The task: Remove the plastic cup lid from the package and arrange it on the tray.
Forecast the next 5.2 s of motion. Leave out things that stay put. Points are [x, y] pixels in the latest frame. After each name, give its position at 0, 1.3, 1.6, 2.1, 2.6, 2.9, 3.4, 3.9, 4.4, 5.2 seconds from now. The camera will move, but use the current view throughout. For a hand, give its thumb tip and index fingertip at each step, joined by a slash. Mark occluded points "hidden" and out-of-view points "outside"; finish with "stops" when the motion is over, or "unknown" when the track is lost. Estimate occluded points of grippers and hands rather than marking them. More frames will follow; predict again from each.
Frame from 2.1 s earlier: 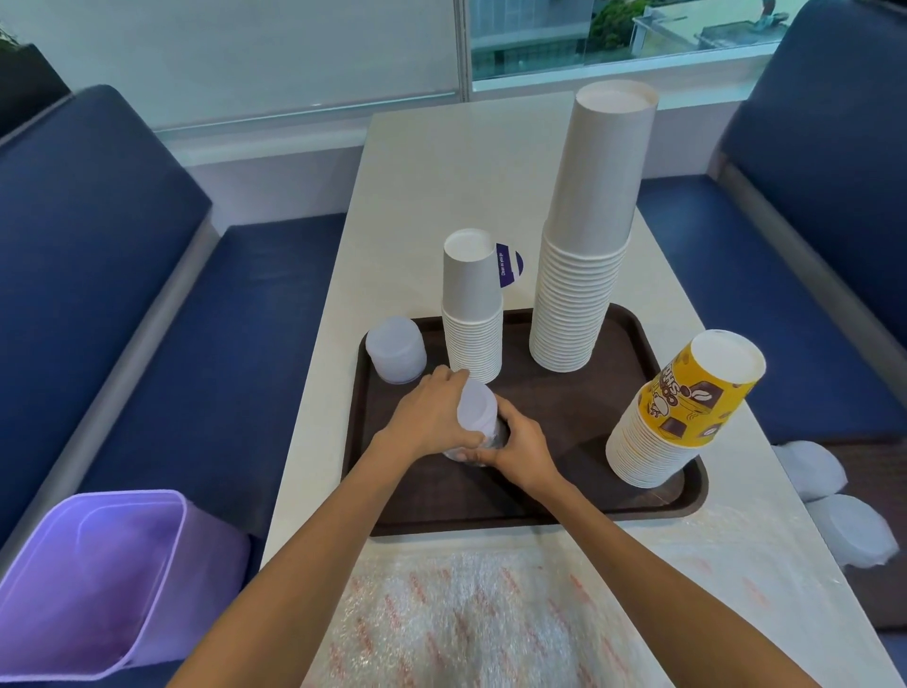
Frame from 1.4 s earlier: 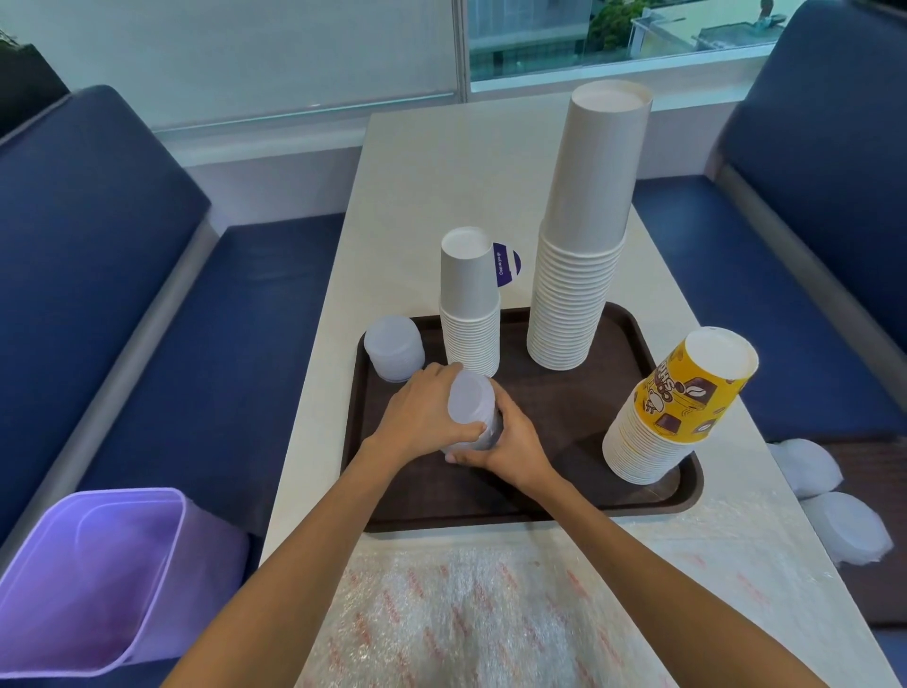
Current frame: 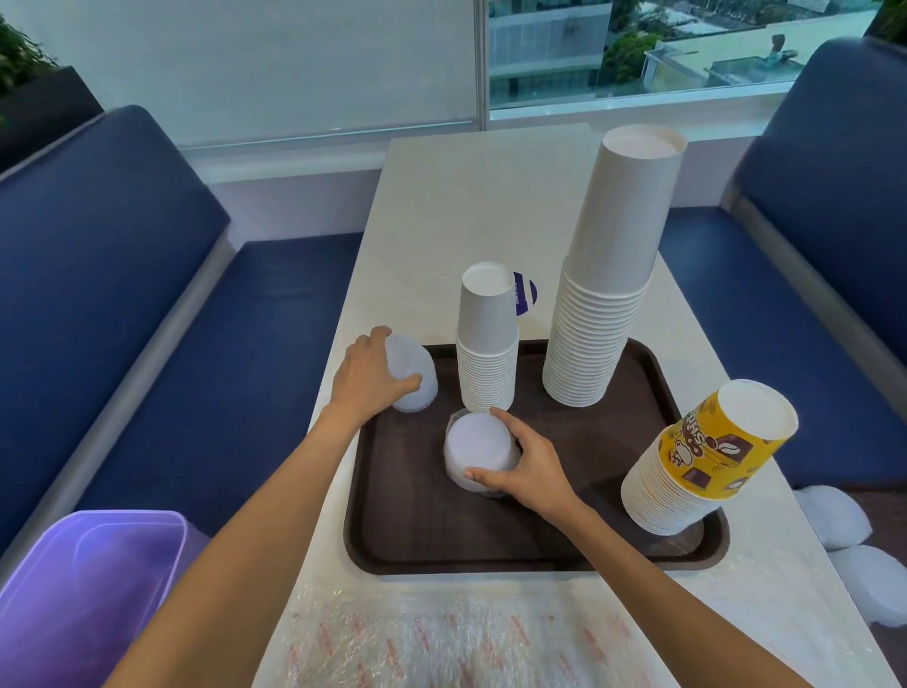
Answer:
translucent plastic cup lids: [478, 441] [478, 441] [478, 441] [478, 441] [478, 442] [485, 441] [489, 440] [488, 434] [413, 370] [414, 354]
left hand: [420, 375]/[387, 329] [429, 357]/[391, 316] [419, 392]/[424, 380] [444, 438]/[449, 431] [468, 437]/[444, 406] [500, 457]/[480, 401] [504, 463]/[484, 412] [504, 455]/[483, 398] [434, 396]/[404, 334] [431, 365]/[408, 321]
right hand: [464, 469]/[493, 407] [466, 475]/[491, 406] [460, 488]/[505, 401] [471, 486]/[501, 422] [475, 488]/[498, 417] [466, 481]/[494, 422] [471, 482]/[496, 422] [470, 484]/[497, 420] [457, 486]/[497, 409] [466, 474]/[491, 410]

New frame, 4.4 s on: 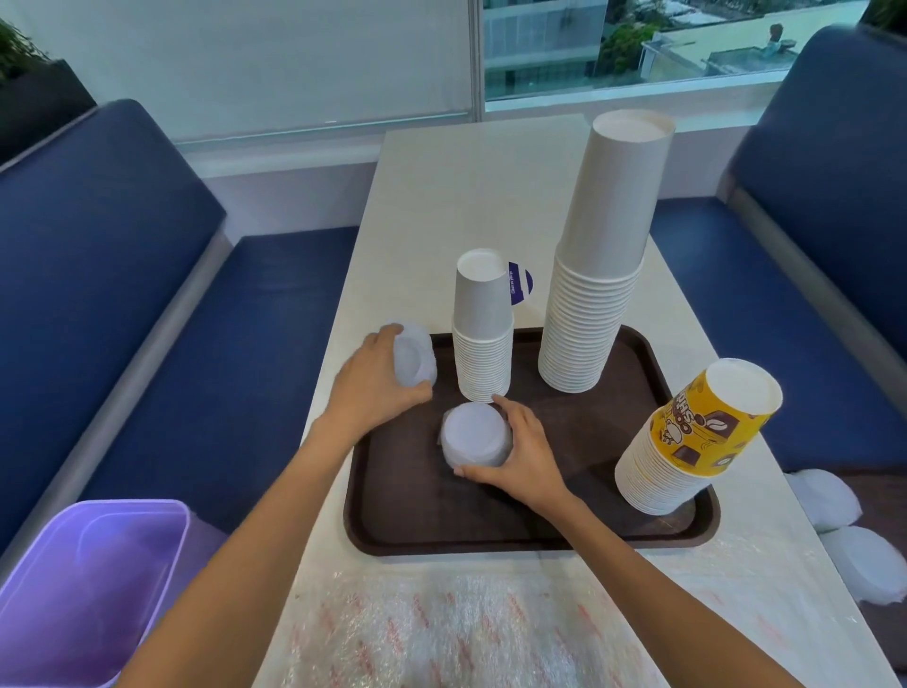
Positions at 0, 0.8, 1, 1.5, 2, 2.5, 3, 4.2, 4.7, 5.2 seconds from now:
clear plastic lid sleeve: [475, 443] [474, 439] [475, 440] [474, 440] [473, 443] [462, 458] [476, 467] [512, 457] [500, 460] [496, 450]
translucent plastic cup lids: hidden hidden hidden hidden hidden hidden hidden [512, 449] [497, 455] [480, 459]
left hand: [430, 382]/[400, 321] [428, 352]/[404, 309] [430, 354]/[407, 309] [436, 351]/[402, 308] [427, 414]/[424, 421] [449, 443]/[429, 424] [436, 444]/[422, 431] [507, 472]/[482, 427] [491, 478]/[471, 437] [467, 449]/[444, 434]
right hand: [454, 469]/[493, 394] [462, 458]/[487, 396] [462, 459]/[487, 397] [462, 459]/[486, 396] [486, 411]/[498, 408] [477, 424]/[480, 425] [499, 416]/[475, 434] [550, 412]/[499, 424] [529, 424]/[493, 430] [521, 414]/[491, 419]

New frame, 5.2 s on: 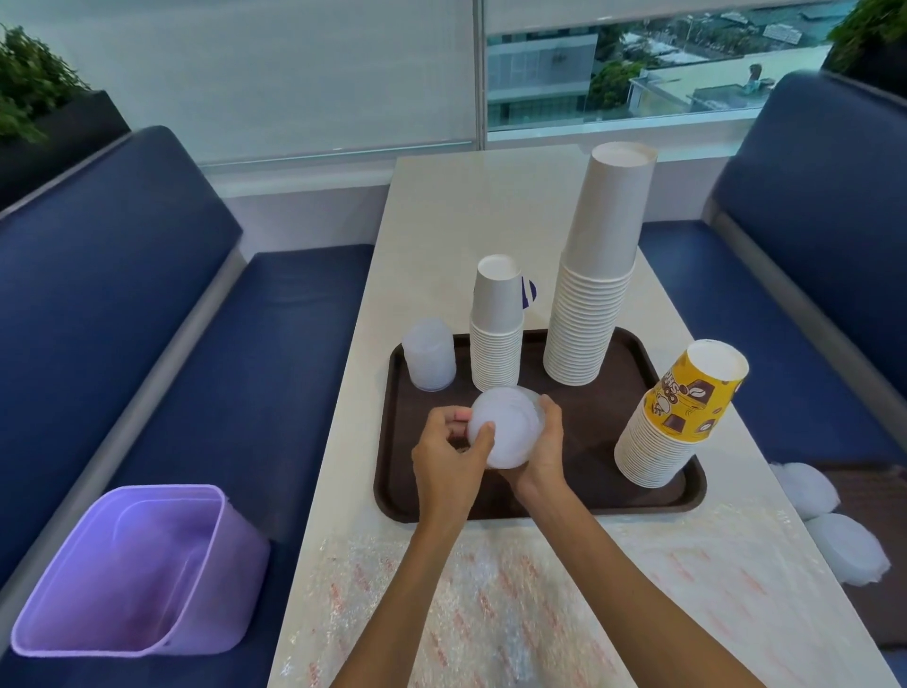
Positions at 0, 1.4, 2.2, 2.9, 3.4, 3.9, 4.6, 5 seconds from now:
clear plastic lid sleeve: [510, 428] [509, 424] [508, 415] [507, 422] [506, 430] [506, 414] stops
translucent plastic cup lids: [502, 427] [432, 331] [431, 327] [431, 327] [431, 327] hidden hidden hidden
translucent plastic cup lids: hidden [510, 413] [507, 410] [506, 415] [481, 389] [427, 320] [432, 328] [430, 329]
left hand: [489, 422]/[469, 408] [454, 348]/[420, 305] [447, 329]/[434, 309] [504, 430]/[494, 399] [463, 381]/[454, 371] [407, 306]/[398, 304] [459, 328]/[419, 299] [452, 330]/[415, 302]
right hand: [533, 395]/[505, 403] [535, 382]/[531, 402] [538, 376]/[513, 394] [526, 390]/[501, 398] [518, 381]/[507, 403] [524, 370]/[511, 388] [532, 374]/[518, 385] [531, 373]/[518, 383]

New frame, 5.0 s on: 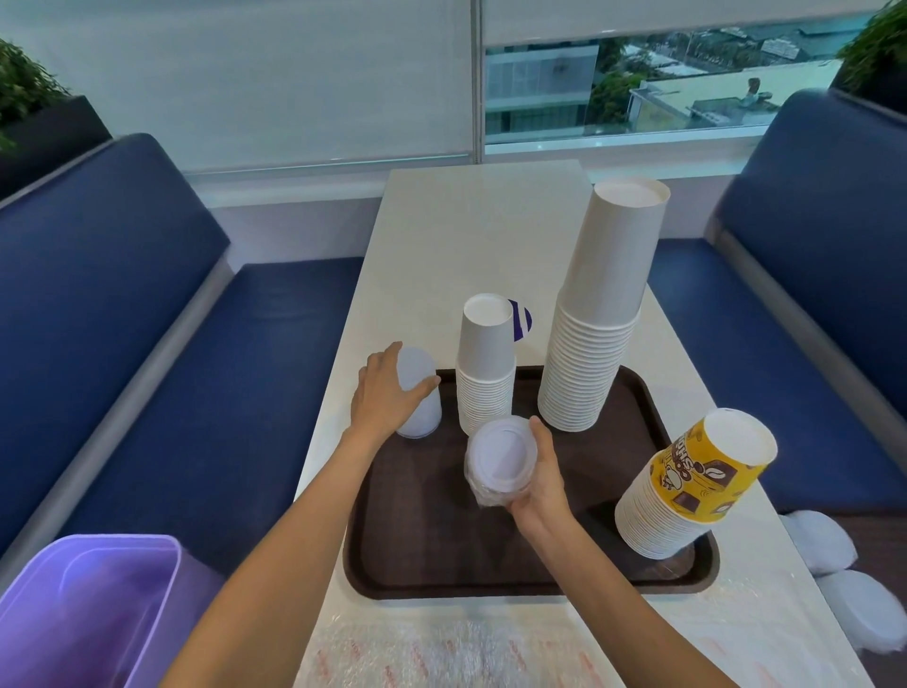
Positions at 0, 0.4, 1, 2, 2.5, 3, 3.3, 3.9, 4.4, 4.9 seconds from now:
clear plastic lid sleeve: [500, 462] [497, 466] [493, 481] [489, 477] [493, 470] [493, 466] [488, 467] [482, 482] [479, 475] [483, 468]
translucent plastic cup lids: [502, 454] [497, 462] [492, 475] [395, 351] [409, 364] [409, 361] [410, 363] [404, 366] hidden hidden
translucent plastic cup lids: hidden hidden hidden [492, 465] [496, 459] [495, 456] [491, 457] [480, 474] [415, 398] [404, 359]
left hand: [436, 372]/[397, 338] [438, 393]/[429, 372] [478, 491]/[472, 465] [372, 346]/[361, 341] [391, 347]/[372, 342] [431, 375]/[392, 332] [432, 380]/[394, 332] [476, 474]/[463, 446] [391, 386]/[387, 374] [379, 344]/[374, 342]
right hand: [523, 423]/[509, 431] [520, 430]/[501, 439] [511, 444]/[482, 453] [511, 440]/[493, 451] [512, 434]/[497, 440] [511, 432]/[499, 439] [510, 432]/[497, 440] [498, 440]/[481, 453] [494, 440]/[487, 443] [496, 433]/[489, 434]

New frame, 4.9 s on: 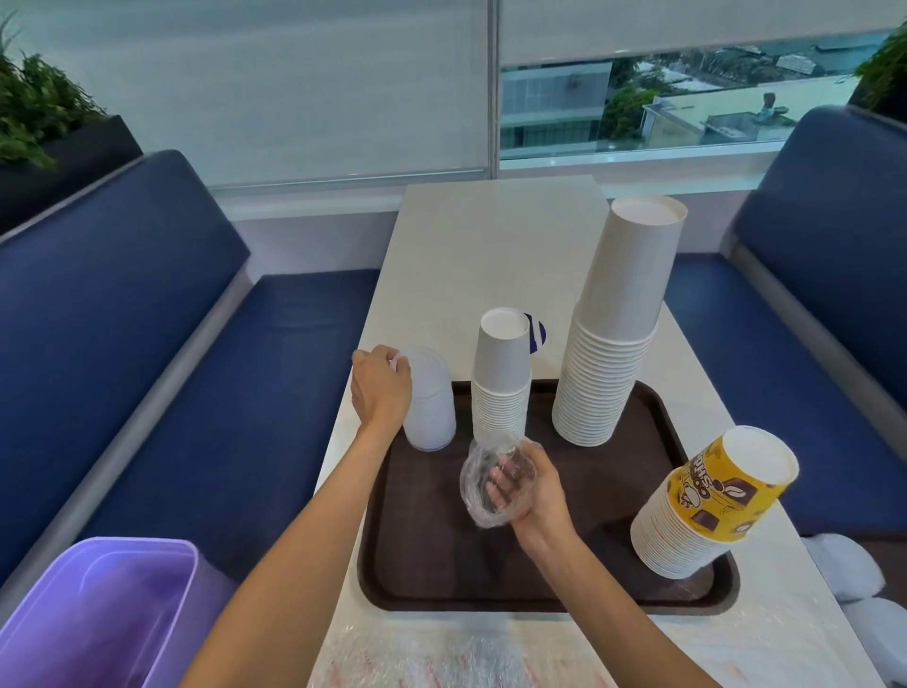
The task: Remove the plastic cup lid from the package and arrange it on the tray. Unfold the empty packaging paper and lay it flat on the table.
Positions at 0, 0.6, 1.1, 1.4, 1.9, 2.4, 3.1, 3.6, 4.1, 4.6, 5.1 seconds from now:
clear plastic lid sleeve: [497, 481] [498, 484] [501, 480] [493, 478] [468, 510] [449, 525] [426, 569] [415, 576] [423, 596] [447, 602] [437, 605]
left hand: [397, 355]/[391, 353] [447, 381]/[416, 345] [443, 375]/[408, 339] [444, 412]/[436, 393] [441, 478]/[441, 475] [435, 496]/[432, 502] [334, 511]/[339, 521] [328, 571]/[352, 586] [301, 587]/[281, 572] [388, 509]/[386, 532] [360, 503]/[367, 531]
right hand: [511, 446]/[503, 446] [511, 447]/[499, 446] [516, 444]/[504, 444] [513, 440]/[499, 443] [488, 473]/[475, 473] [462, 512]/[466, 492] [483, 526]/[478, 520] [451, 591]/[439, 568] [463, 579]/[458, 566] [463, 622]/[462, 562] [513, 530]/[503, 545]

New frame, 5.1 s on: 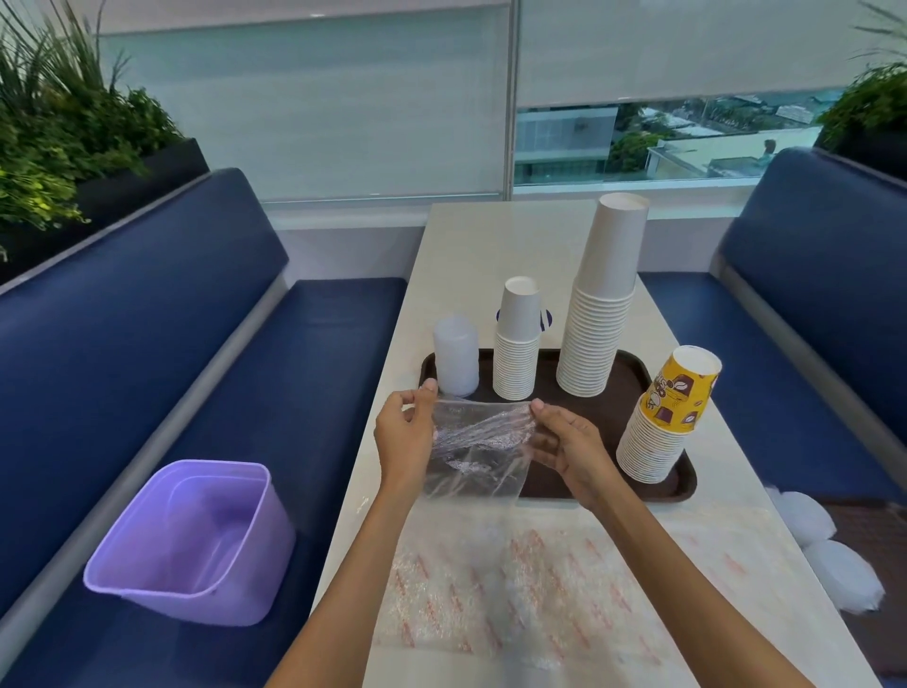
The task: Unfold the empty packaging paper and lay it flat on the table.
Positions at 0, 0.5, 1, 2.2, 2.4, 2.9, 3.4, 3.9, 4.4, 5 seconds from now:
clear plastic lid sleeve: [478, 448] [478, 444] [488, 449] [503, 511] [510, 521] [522, 583] [524, 595] [524, 589] [530, 588] [534, 593]
left hand: [428, 379]/[431, 400] [399, 389]/[403, 380] [473, 379]/[473, 393] [416, 453]/[424, 478] [417, 473]/[420, 487] [426, 512]/[429, 528] [426, 562]/[431, 563] [434, 554]/[436, 562] [439, 549]/[439, 556] [437, 566]/[433, 575]
right hand: [529, 403]/[523, 413] [530, 386]/[511, 401] [527, 406]/[510, 414] [589, 484]/[576, 486] [612, 487]/[598, 490] [606, 551]/[603, 544] [621, 569]/[643, 621] [616, 542]/[616, 571] [630, 529]/[618, 541] [644, 554]/[645, 567]

